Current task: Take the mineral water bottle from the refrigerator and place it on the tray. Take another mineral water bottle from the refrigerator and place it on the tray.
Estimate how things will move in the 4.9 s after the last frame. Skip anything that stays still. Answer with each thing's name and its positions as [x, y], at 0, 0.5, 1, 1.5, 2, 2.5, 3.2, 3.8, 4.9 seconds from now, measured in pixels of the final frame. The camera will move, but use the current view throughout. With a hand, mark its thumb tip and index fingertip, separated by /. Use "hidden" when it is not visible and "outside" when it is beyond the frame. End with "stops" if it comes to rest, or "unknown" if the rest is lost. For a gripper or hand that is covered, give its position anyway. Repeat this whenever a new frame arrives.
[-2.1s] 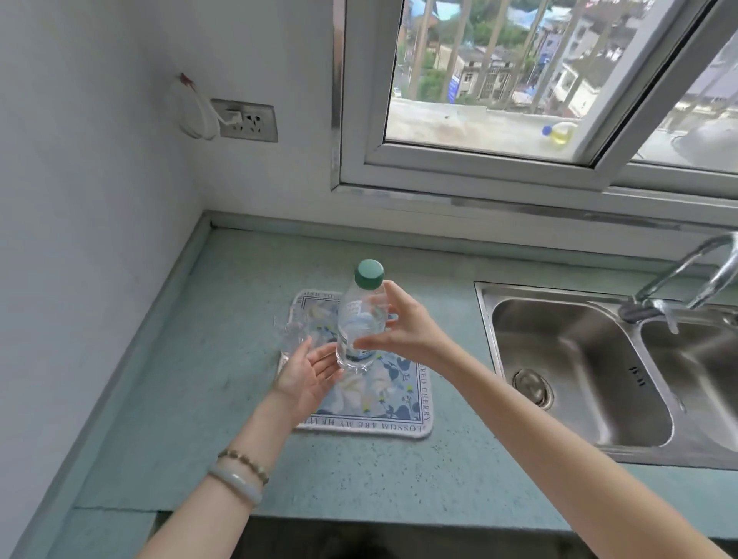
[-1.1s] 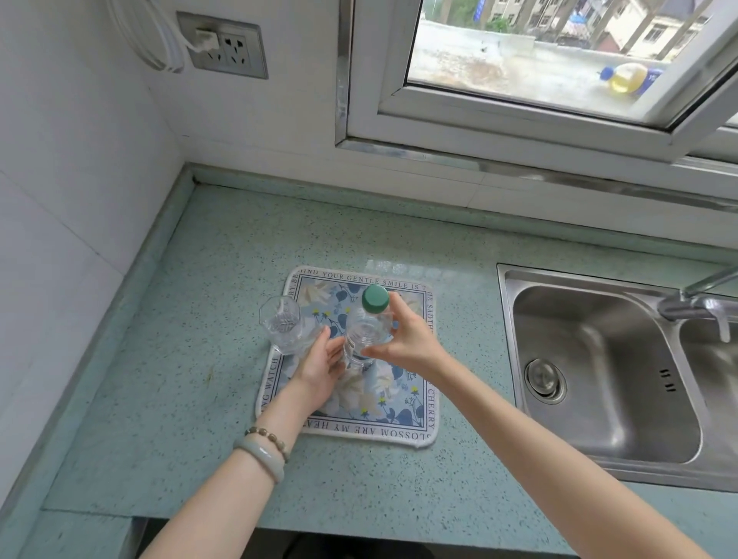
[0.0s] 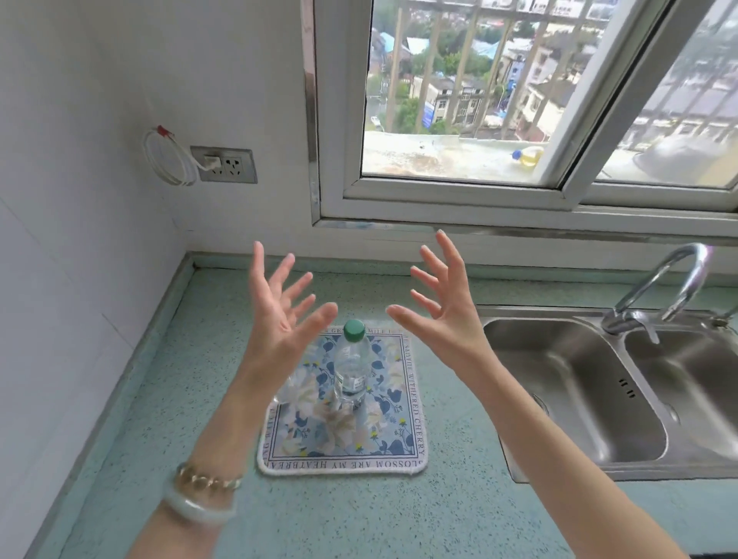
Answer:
left hand: [340, 303]/[263, 235] [526, 327]/[448, 194] outside unknown
right hand: [388, 310]/[435, 233] [555, 327]/[675, 246] unknown

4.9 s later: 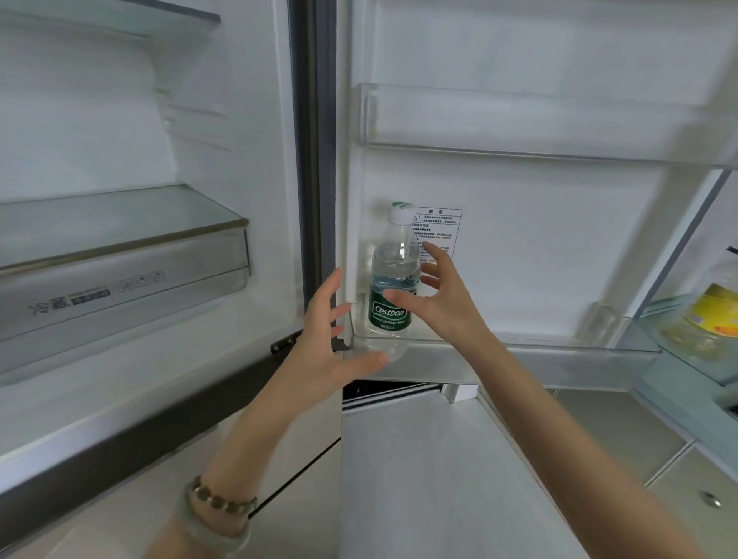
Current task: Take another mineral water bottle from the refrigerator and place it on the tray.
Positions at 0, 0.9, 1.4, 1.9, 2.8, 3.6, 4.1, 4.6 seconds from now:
water bottle with white cap and green label: [394, 284] [407, 273] [436, 256] [523, 265] hidden hidden hidden hidden
left hand: [395, 358]/[346, 265] [403, 362]/[358, 270] [416, 361]/[370, 270] [423, 314]/[451, 343] outside unknown
right hand: [382, 292]/[421, 242] [388, 290]/[413, 252] [413, 281]/[441, 225] [497, 296]/[536, 224] unknown

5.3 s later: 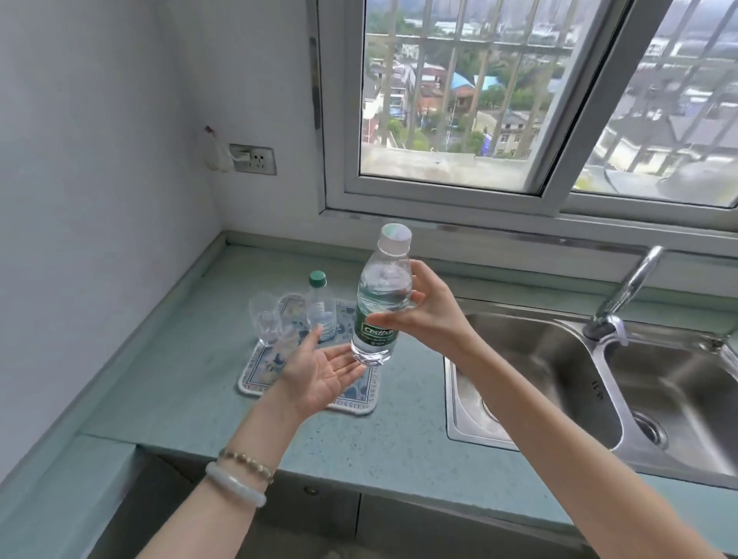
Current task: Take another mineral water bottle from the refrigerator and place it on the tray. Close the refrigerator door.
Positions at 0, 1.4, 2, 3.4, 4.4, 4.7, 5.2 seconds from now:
water bottle with white cap and green label: [383, 297] [372, 319] [365, 308] hidden hidden hidden hidden
left hand: [325, 325]/[355, 351] [350, 335]/[371, 354] [338, 295]/[340, 305] outside unknown
right hand: [369, 320]/[386, 271] [366, 339]/[377, 308] [364, 308]/[391, 260] outside unknown

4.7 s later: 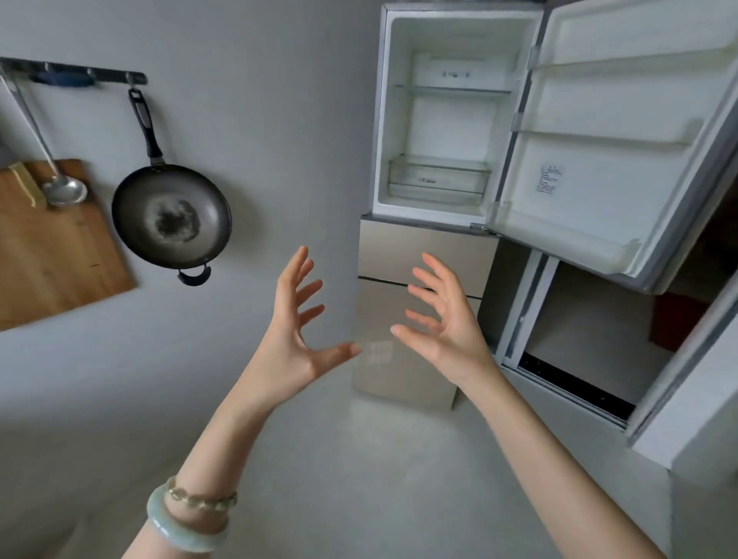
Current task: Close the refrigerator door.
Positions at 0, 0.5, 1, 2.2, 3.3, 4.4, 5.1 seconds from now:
beige upper refrigerator door: [617, 138] [617, 138] [617, 138] [617, 138] [592, 156] [486, 157] [446, 130]
left hand: [362, 348]/[309, 247] [446, 291]/[413, 221] [476, 243]/[464, 187] [638, 264]/[630, 218] [632, 244]/[612, 199] [485, 219]/[474, 183] [394, 175]/[387, 170]
right hand: [391, 330]/[420, 256] [467, 288]/[496, 238] [508, 240]/[539, 204] [673, 239]/[719, 211] [645, 231]/[679, 204] [494, 190]/[498, 171] [409, 184]/[413, 158]

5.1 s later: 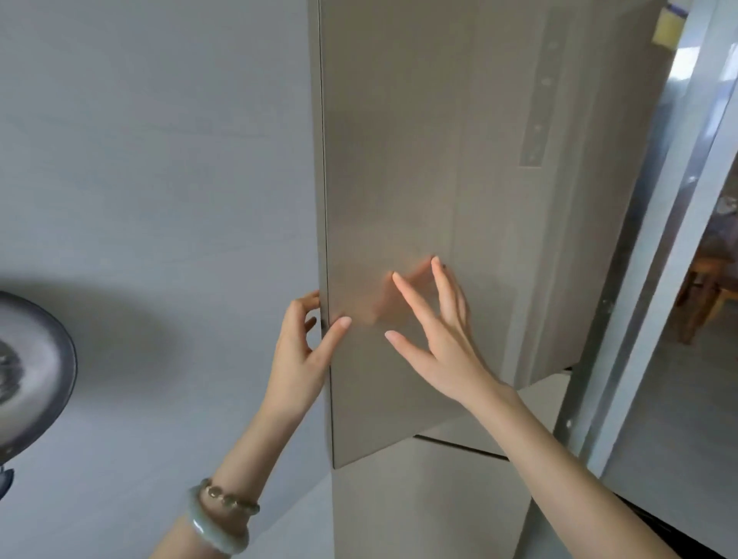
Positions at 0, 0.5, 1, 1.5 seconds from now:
beige upper refrigerator door: [467, 196] [452, 191] [454, 184] [465, 176]
left hand: [348, 320]/[335, 301] [316, 261]/[320, 260] [323, 245]/[331, 242] [331, 246]/[334, 233]
right hand: [389, 330]/[396, 273] [366, 293]/[368, 252] [362, 270]/[375, 234] [366, 266]/[380, 230]

